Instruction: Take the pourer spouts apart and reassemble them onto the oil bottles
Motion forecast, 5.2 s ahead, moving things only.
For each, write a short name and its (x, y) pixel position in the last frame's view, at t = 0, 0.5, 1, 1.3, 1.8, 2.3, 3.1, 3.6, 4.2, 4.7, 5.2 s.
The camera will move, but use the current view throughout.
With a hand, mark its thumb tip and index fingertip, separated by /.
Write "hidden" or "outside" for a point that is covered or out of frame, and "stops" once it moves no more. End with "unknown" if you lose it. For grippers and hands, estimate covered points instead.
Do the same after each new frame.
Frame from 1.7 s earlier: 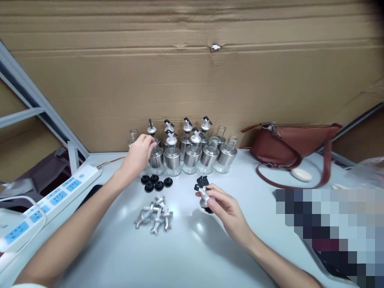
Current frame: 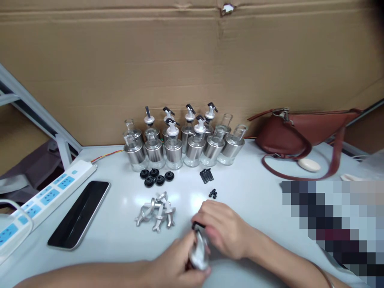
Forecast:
silver pourer spout: (199, 252) (199, 251) (198, 251) (198, 249) (194, 243) (197, 253) (198, 253) (198, 254) stops
black spout lever: (199, 226) (220, 171) (213, 174) stops
small black spout cap: hidden (198, 229) (197, 229) (197, 227) (196, 221) (207, 203) (219, 183) (218, 183) (217, 189) (217, 189) (222, 188)
black ribbed stopper: (191, 263) (189, 263) (189, 264) (189, 263) (186, 256) (186, 260) (186, 264) stops
left hand: (213, 277)/(204, 256) (208, 274)/(205, 256) (208, 275)/(205, 255) (211, 273)/(204, 250) (208, 263)/(200, 246) (214, 274)/(202, 255) (207, 277)/(201, 254) (203, 281)/(202, 257) (205, 279)/(203, 256) (205, 279)/(203, 256) (206, 283)/(204, 258)
right hand: (208, 229)/(194, 227) (225, 173)/(222, 175) (215, 183)/(211, 178) (217, 180)/(211, 179) (198, 217)/(192, 225) (199, 224)/(204, 244) (218, 179)/(219, 185) (222, 180)/(216, 182) (221, 184)/(218, 189) (218, 184)/(216, 190) (223, 183)/(223, 190)

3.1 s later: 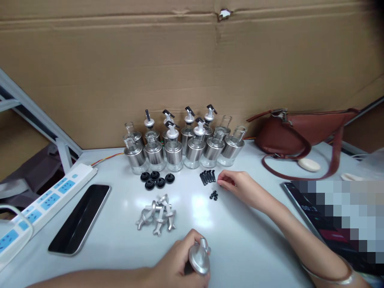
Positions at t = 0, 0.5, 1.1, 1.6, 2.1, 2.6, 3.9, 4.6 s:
small black spout cap: (219, 185) (218, 185) (218, 191) (218, 190) (222, 189) (223, 189) (216, 192) (214, 191)
left hand: (209, 281)/(203, 257) (205, 286)/(204, 260) (207, 283)/(205, 260) (207, 283)/(205, 259) (209, 287)/(206, 261) outside/(207, 261) stops
right hand: (218, 181)/(220, 187) (222, 182)/(217, 184) (222, 185)/(219, 190) (218, 186)/(217, 192) (224, 184)/(223, 192) (224, 183)/(226, 192) (220, 189)/(216, 193) (223, 190)/(220, 192)

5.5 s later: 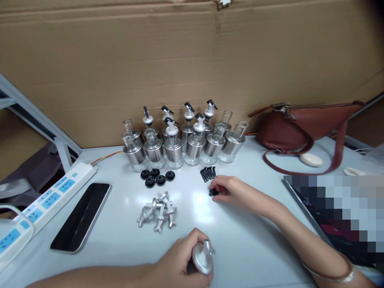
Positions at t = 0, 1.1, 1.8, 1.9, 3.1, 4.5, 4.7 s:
silver pourer spout: (203, 256) (203, 256) (203, 257) (203, 257) (203, 257) (199, 222) (201, 226)
black ribbed stopper: (191, 267) (191, 267) (192, 267) (192, 267) (192, 267) (190, 221) (191, 224)
left hand: (209, 279)/(207, 256) (212, 286)/(207, 257) (209, 283)/(207, 257) (210, 284)/(208, 258) (211, 281)/(209, 257) (191, 220)/(186, 231) (192, 220)/(184, 233)
right hand: (214, 197)/(210, 192) (216, 200)/(212, 199) (217, 199)/(210, 199) (216, 199)/(208, 197) (220, 202)/(210, 198) (203, 229)/(201, 231) (207, 233)/(203, 231)

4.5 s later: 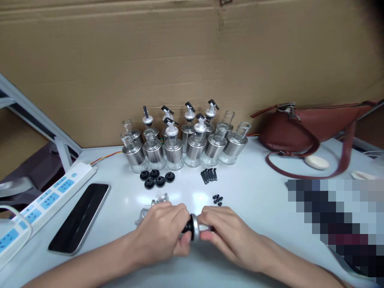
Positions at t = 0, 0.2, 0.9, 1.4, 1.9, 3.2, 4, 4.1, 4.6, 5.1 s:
silver pourer spout: (199, 227) (200, 231) (205, 223) (211, 188) (206, 192) (176, 207) (172, 210) stops
black ribbed stopper: (188, 227) (190, 230) (191, 223) (147, 177) (157, 179) (154, 178) stops
glass oil bottle with steel sleeve: (173, 151) (173, 151) (173, 151) (173, 151) (173, 151) (173, 151) (173, 151) (173, 151) (170, 153) (192, 182)
silver pourer spout: (172, 129) (172, 129) (172, 129) (172, 129) (172, 129) (172, 129) (172, 129) (172, 129) (169, 130) (203, 153)
black spout lever: (170, 121) (170, 121) (170, 121) (170, 121) (170, 121) (170, 121) (170, 121) (170, 121) (169, 122) (209, 137)
left hand: (190, 226)/(185, 236) (190, 225)/(182, 239) (187, 220)/(178, 230) (144, 176)/(147, 178) (145, 176)/(161, 176) (167, 251)/(187, 195) (141, 242)/(170, 202) (147, 234)/(168, 205) outside outside
right hand: (203, 236)/(200, 237) (207, 241)/(203, 236) (219, 227)/(215, 227) (218, 193)/(209, 191) (214, 196)/(206, 193) (194, 238)/(176, 213) (201, 186)/(196, 172) (197, 169)/(196, 153) (164, 137)/(169, 126) (195, 163)/(199, 148)

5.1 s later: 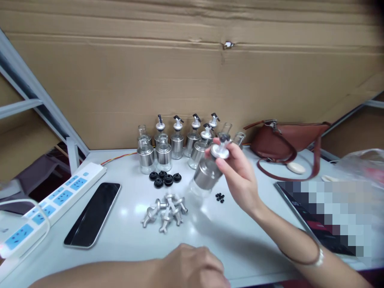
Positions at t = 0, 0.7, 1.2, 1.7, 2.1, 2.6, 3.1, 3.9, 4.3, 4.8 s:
glass oil bottle with steel sleeve: (206, 175) (218, 240) (212, 242) (213, 241) (218, 241) (196, 152) (182, 155) stops
silver pourer spout: (220, 150) (237, 224) (240, 229) (252, 198) (274, 230) (228, 128) (194, 134) (209, 215) (205, 225) (207, 232)
black spout lever: (224, 138) (246, 217) (248, 218) (266, 185) (291, 221) (233, 114) (194, 126) (206, 204) (202, 209) (212, 214)
left hand: outside/(229, 287) (227, 285)/(196, 209) (225, 269)/(218, 219) (228, 273)/(216, 218) (227, 278)/(214, 216) (212, 260)/(221, 236) (212, 261)/(225, 247) (217, 245)/(213, 221) (216, 235)/(216, 227) (223, 249)/(207, 249)
right hand: (214, 157)/(214, 148) (241, 243)/(221, 207) (250, 250)/(222, 217) (262, 209)/(240, 194) (234, 242)/(255, 219) (202, 142)/(221, 126) (182, 144)/(189, 131) (203, 221)/(208, 212) (205, 250)/(215, 230) (210, 248)/(202, 214)

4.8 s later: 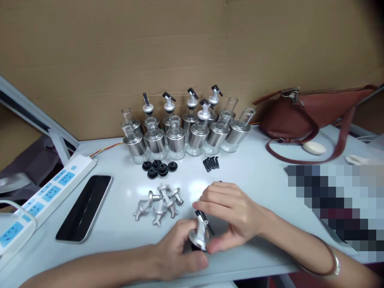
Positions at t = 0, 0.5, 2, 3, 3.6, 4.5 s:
silver pourer spout: (200, 234) (200, 237) (200, 238) (200, 237) (204, 235) (208, 248)
black spout lever: (203, 219) (208, 220) (221, 161) stops
small black spout cap: hidden hidden (201, 227) (200, 223) (209, 197) (219, 172)
left hand: (215, 262)/(201, 248) (222, 255)/(203, 240) (215, 251)/(204, 241) (215, 251)/(203, 239) (210, 248)/(200, 255) (225, 276)/(199, 256)
right hand: (202, 255)/(195, 212) (217, 240)/(199, 220) (226, 164)/(220, 169) (224, 162)/(216, 161) (202, 211)/(208, 227) (224, 175)/(223, 181)

